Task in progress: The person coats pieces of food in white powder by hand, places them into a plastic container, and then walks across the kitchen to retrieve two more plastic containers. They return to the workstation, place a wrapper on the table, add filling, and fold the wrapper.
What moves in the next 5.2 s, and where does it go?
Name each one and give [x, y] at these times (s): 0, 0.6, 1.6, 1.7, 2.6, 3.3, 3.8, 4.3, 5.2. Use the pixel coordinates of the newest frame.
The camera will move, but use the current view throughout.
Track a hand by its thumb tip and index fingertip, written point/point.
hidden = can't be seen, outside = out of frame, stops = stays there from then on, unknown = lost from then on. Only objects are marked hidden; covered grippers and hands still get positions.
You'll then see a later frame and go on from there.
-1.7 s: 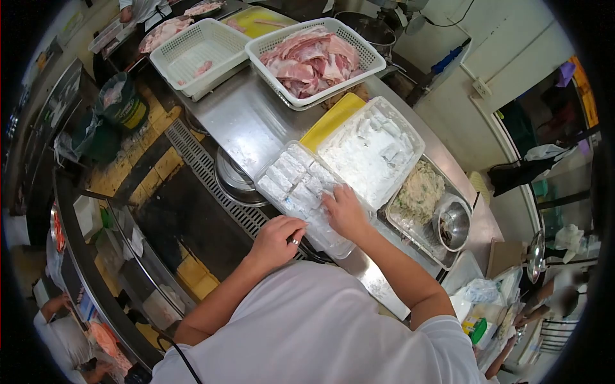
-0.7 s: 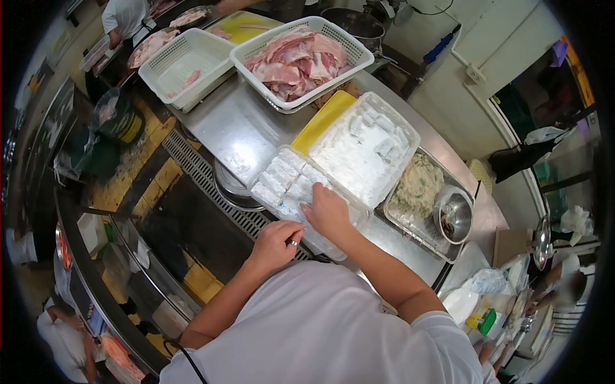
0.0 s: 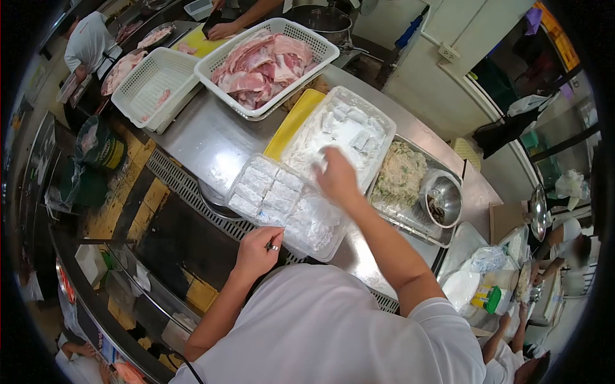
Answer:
powder-coated food roll: hidden [331, 151] [334, 171] [337, 165] [292, 221] [283, 216] hidden hidden hidden
powder-coated food roll: hidden hidden hidden hidden hidden hidden hidden [320, 124] [330, 164]
left hand: [280, 237]/[281, 231] [282, 238]/[284, 232] [276, 246]/[277, 239] [275, 245]/[276, 238] [276, 252]/[275, 247] [269, 231]/[269, 227] [274, 224]/[274, 220] [296, 222]/[298, 216] [290, 234]/[292, 229]
right hand: [314, 167]/[325, 154] [326, 152]/[330, 142] [332, 173]/[334, 159] [335, 172]/[337, 158] [300, 231]/[287, 220] [299, 234]/[283, 220] [317, 153]/[311, 146] [321, 130]/[328, 119] [330, 168]/[333, 154]

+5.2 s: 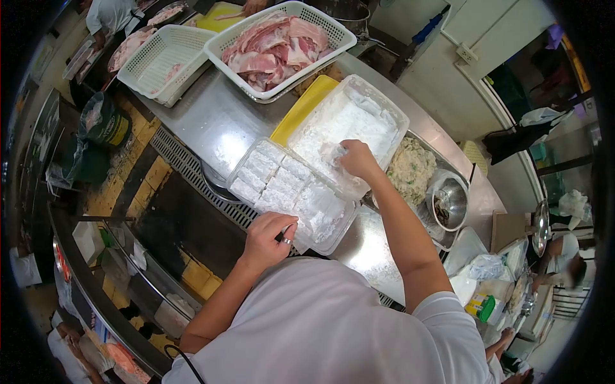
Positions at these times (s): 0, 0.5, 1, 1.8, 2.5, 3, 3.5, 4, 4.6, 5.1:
powder-coated food roll: [338, 154] [334, 156] [337, 148] [338, 183] [305, 222] [300, 225] stops
powder-coated food roll: hidden hidden hidden hidden hidden hidden hidden hidden [348, 103] [334, 150]
left hand: [293, 225]/[294, 220] [303, 241]/[305, 236] [295, 251]/[300, 244] [292, 246]/[291, 238] [296, 245]/[295, 240] [298, 247]/[298, 242] [314, 236]/[313, 233] [311, 228]/[310, 225] [301, 225]/[300, 222] [309, 236]/[309, 234]
right hand: [338, 159]/[342, 144] [336, 155]/[343, 149] [333, 158]/[335, 140] [346, 187]/[345, 178] [320, 239]/[315, 222] [320, 237]/[313, 224] [347, 168]/[344, 164] [347, 122]/[352, 117] [347, 105]/[350, 97] [336, 148]/[343, 140]

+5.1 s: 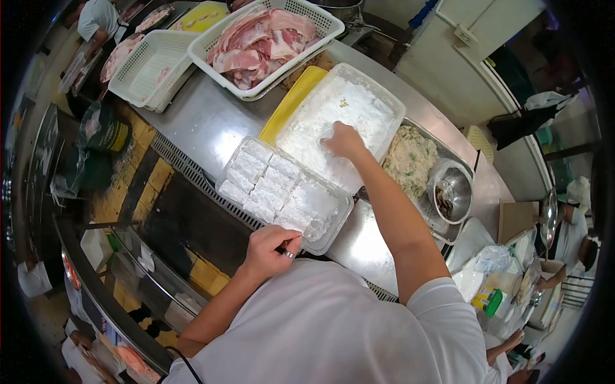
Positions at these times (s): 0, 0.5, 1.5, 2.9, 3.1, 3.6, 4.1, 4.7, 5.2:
powder-coated food roll: [329, 143] [337, 145] [304, 200] stops
left hand: [297, 239]/[296, 236] [287, 244]/[285, 242] [288, 247]/[286, 245] [288, 228]/[286, 226] [289, 227]/[288, 225] [289, 233]/[289, 231] [287, 240]/[287, 237] [292, 239]/[291, 237] [283, 240]/[282, 238]
right hand: [327, 142]/[335, 133] [340, 155]/[335, 140] [340, 181]/[334, 172] [370, 111]/[373, 107] [367, 106]/[372, 98] [356, 135]/[358, 123] [357, 143]/[361, 133] [326, 203]/[334, 192] [319, 213]/[327, 208]

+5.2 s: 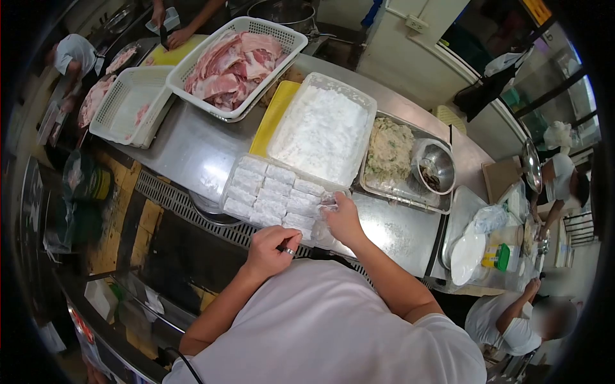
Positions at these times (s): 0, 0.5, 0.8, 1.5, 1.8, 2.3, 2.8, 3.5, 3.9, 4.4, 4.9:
left hand: [298, 237]/[297, 235] [287, 236]/[286, 234] [284, 238]/[283, 235] [283, 230]/[282, 227] [291, 230]/[290, 226] [293, 230]/[293, 224] [317, 247]/[320, 237] [427, 360]/[439, 355] outside outside outside
right hand: [322, 209]/[327, 204] [324, 220]/[328, 210] [314, 206]/[317, 191] [310, 187]/[312, 177] [336, 139]/[335, 135] [343, 146]/[340, 136] [360, 204]/[362, 189] [421, 373]/[427, 366] outside outside outside

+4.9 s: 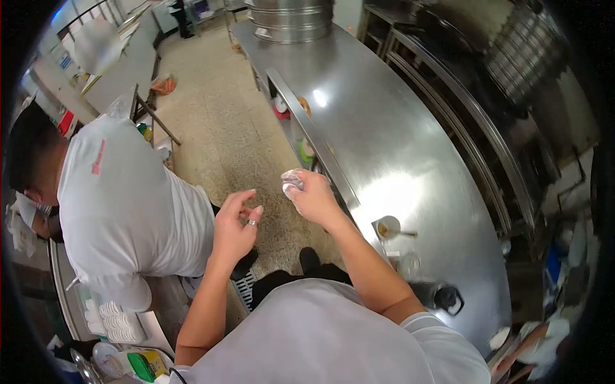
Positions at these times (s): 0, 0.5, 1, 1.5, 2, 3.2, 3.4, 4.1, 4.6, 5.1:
left hand: [258, 209]/[252, 192] [197, 146]/[192, 139] [183, 92]/[179, 90] [158, 61]/[154, 59] [181, 21]/[181, 20] outside outside outside outside outside
right hand: [290, 185]/[288, 176] [209, 125]/[207, 124] [200, 80]/[199, 82] [175, 50]/[173, 52] [194, 27]/[195, 29] [201, 1]/[202, 2] outside outside outside outside

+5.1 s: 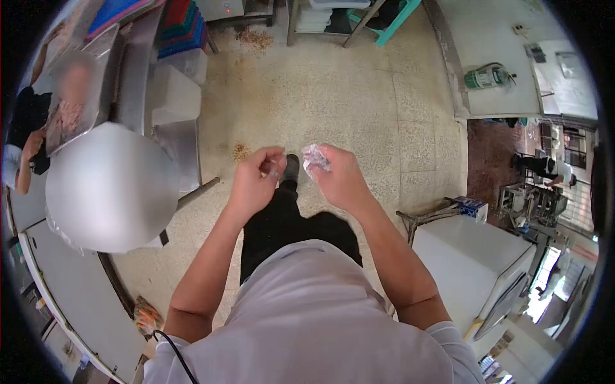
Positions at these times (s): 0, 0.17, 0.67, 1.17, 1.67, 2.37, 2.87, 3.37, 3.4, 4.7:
translucent plastic container lid: hidden hidden hidden hidden hidden [325, 43] [340, 61] [346, 33] [343, 29] [265, 121]
left hand: [283, 161]/[281, 151] [298, 99]/[296, 93] [307, 83]/[304, 80] [315, 83]/[313, 80] [312, 76]/[310, 74] [306, 51]/[303, 54] [314, 60]/[306, 62] [317, 80]/[308, 75] [317, 81]/[309, 75] [269, 135]/[270, 134]
right hand: [311, 164]/[310, 154] [324, 102]/[322, 97] [328, 29]/[329, 31] [329, 11]/[329, 8] [336, 9]/[335, 10] [343, 55]/[342, 54] [353, 65]/[351, 65] [352, 24]/[357, 24] [348, 22]/[352, 23] [246, 70]/[247, 70]

